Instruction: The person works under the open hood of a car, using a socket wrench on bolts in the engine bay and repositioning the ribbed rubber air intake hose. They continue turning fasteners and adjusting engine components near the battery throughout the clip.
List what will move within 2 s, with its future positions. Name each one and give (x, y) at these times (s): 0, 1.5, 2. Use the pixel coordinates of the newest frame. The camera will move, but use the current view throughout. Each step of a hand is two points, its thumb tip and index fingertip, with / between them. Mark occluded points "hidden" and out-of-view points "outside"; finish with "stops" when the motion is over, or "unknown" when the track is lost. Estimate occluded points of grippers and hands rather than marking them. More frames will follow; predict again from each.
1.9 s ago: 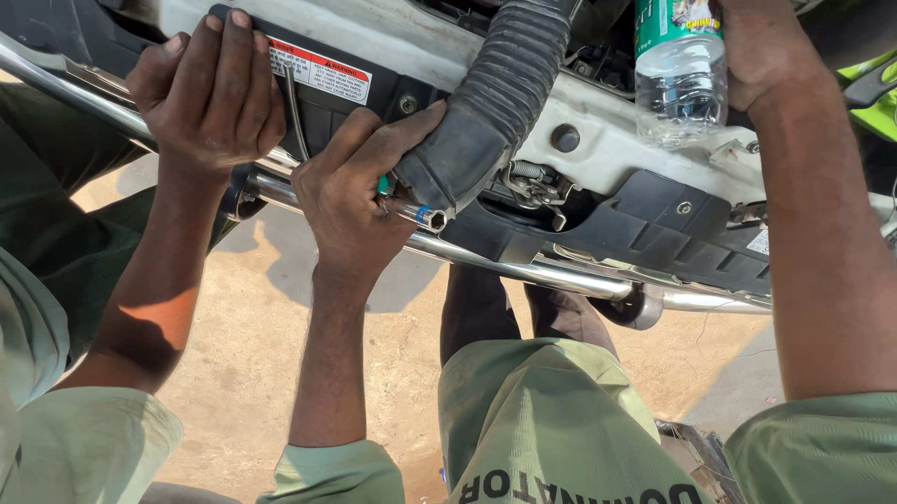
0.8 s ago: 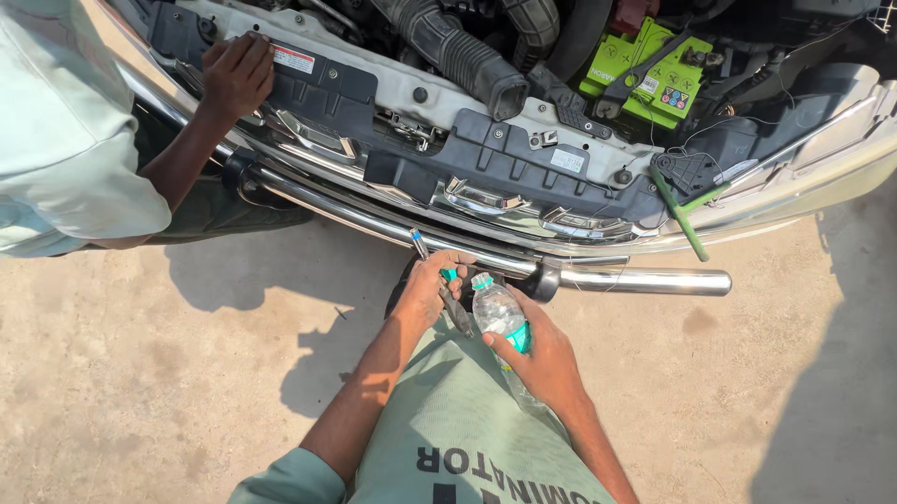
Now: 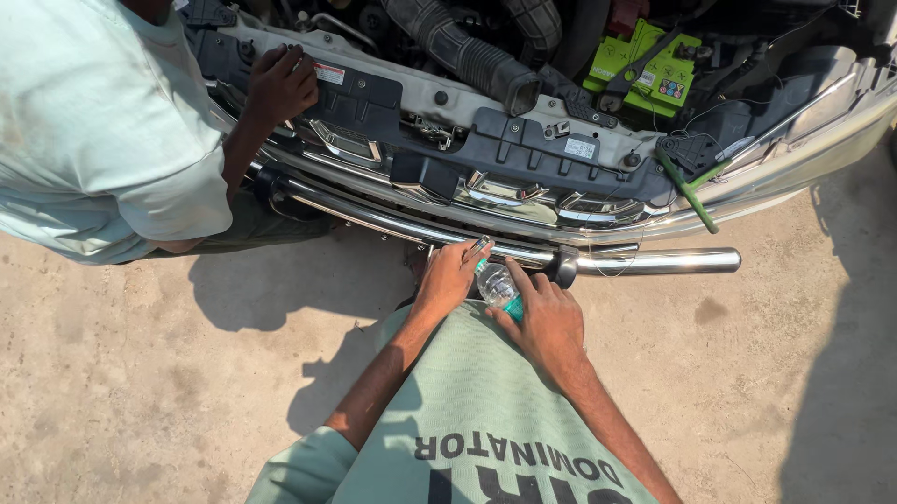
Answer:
clear plastic bottle with green label: (502, 294) (638, 258) hidden
socket wrench with dark handle: (474, 252) (447, 266) (497, 178)
left hand: (488, 251)/(486, 245) (416, 205)/(453, 215) (501, 124)/(504, 143)
right hand: (490, 314)/(515, 259) (518, 308)/(532, 255) (502, 218)/(511, 212)

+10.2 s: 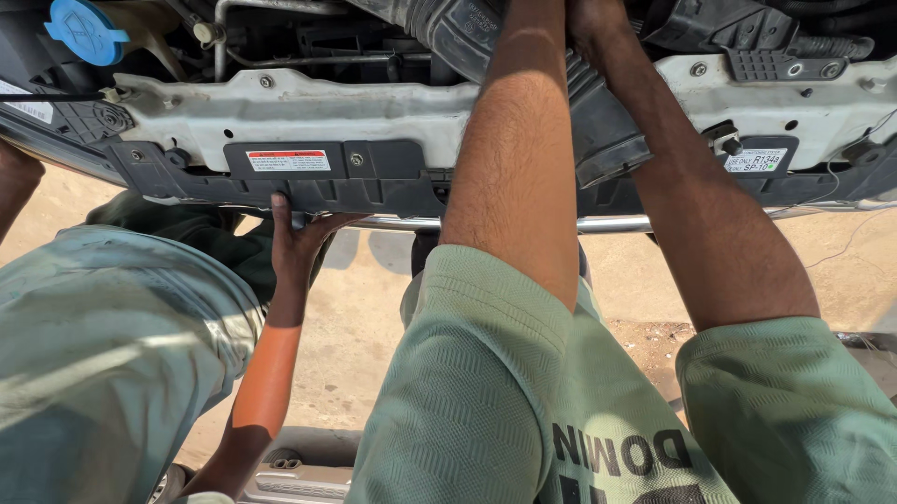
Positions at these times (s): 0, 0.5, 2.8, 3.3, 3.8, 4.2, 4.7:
left hand: (265, 195)/(360, 195) (265, 203)/(354, 194) outside outside unknown

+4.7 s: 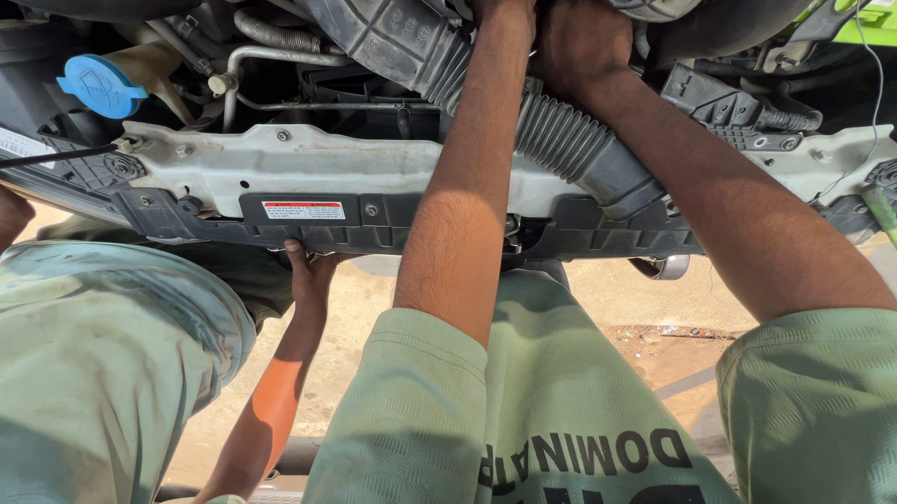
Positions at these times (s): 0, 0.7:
right hand: (534, 41)/(566, 37) (561, 30)/(574, 10)

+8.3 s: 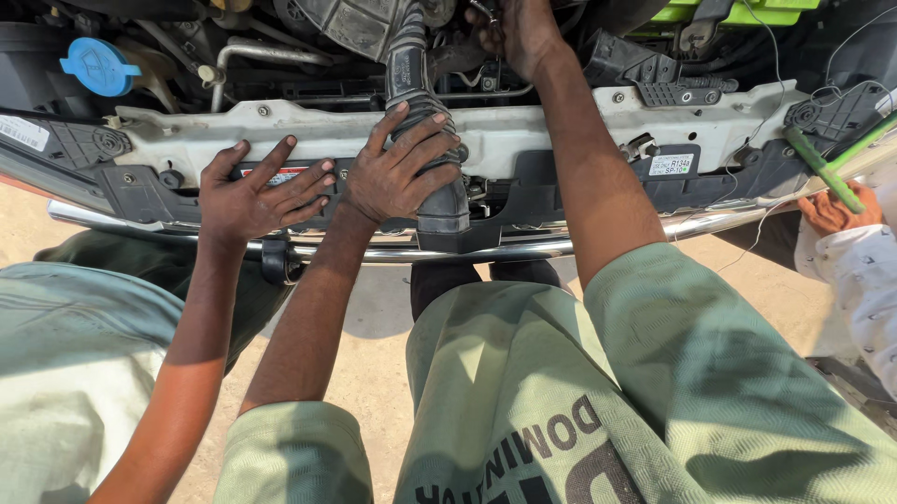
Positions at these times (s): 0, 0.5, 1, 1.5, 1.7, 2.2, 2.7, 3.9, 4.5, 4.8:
socket wrench with dark handle: (485, 14) hidden hidden hidden hidden hidden (494, 26) (492, 52) (486, 46) (494, 58)
ribbed rubber air intake hose: (421, 123) (425, 119) (426, 117) (428, 118) (428, 112) (429, 122) (427, 119) (383, 116) (317, 92) (309, 94)
left hand: (455, 174)/(450, 170) (465, 178)/(462, 166) (470, 186)/(468, 168) (468, 193)/(470, 168) (464, 186)/(468, 168) (463, 192)/(461, 173) (459, 190)/(459, 177) (350, 268)/(373, 210) (266, 165)/(249, 153) (311, 158)/(314, 131)
right hand: outside (486, 13)/(492, 8) outside outside outside outside outside/(475, 3) outside/(471, 14) outside/(476, 20) outside/(500, 34)

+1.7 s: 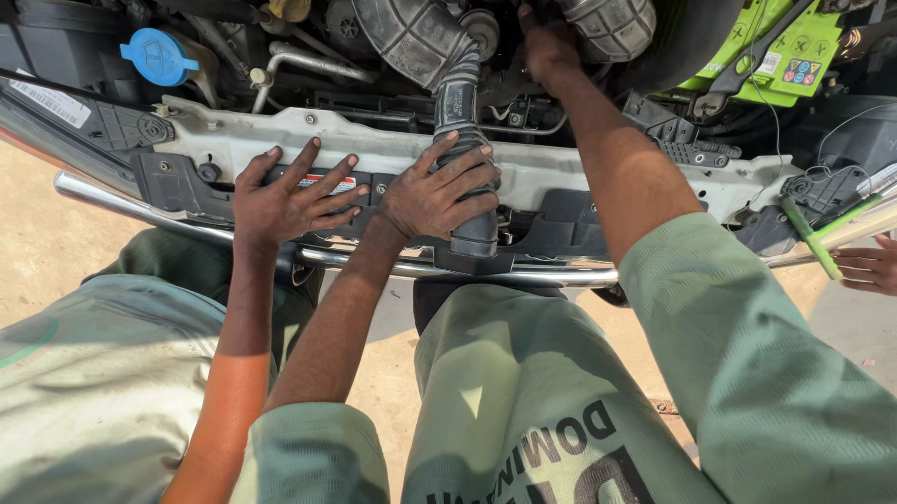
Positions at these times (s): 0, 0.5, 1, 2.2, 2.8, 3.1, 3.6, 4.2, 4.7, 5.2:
socket wrench with dark handle: hidden hidden (528, 68) (520, 90) (513, 84) (520, 95) hidden hidden (533, 96) (541, 93)
ribbed rubber air intake hose: (462, 140) (462, 149) (460, 146) (432, 141) (372, 111) (362, 111) stops
left hand: (486, 212)/(493, 196) (484, 218)/(486, 200) (480, 215)/(482, 203) (377, 280)/(409, 227) (311, 172)/(296, 159) (341, 168)/(351, 143) (331, 183)/(346, 164) (336, 192)/(347, 172) stops
right hand: outside/(530, 27) (507, 6)/(525, 42) outside/(513, 46) (512, 26)/(505, 54) (524, 26)/(507, 58) (542, 45)/(527, 75) (544, 31)/(528, 48) (535, 75)/(520, 78) (575, 57)/(543, 54) (571, 38)/(555, 29)

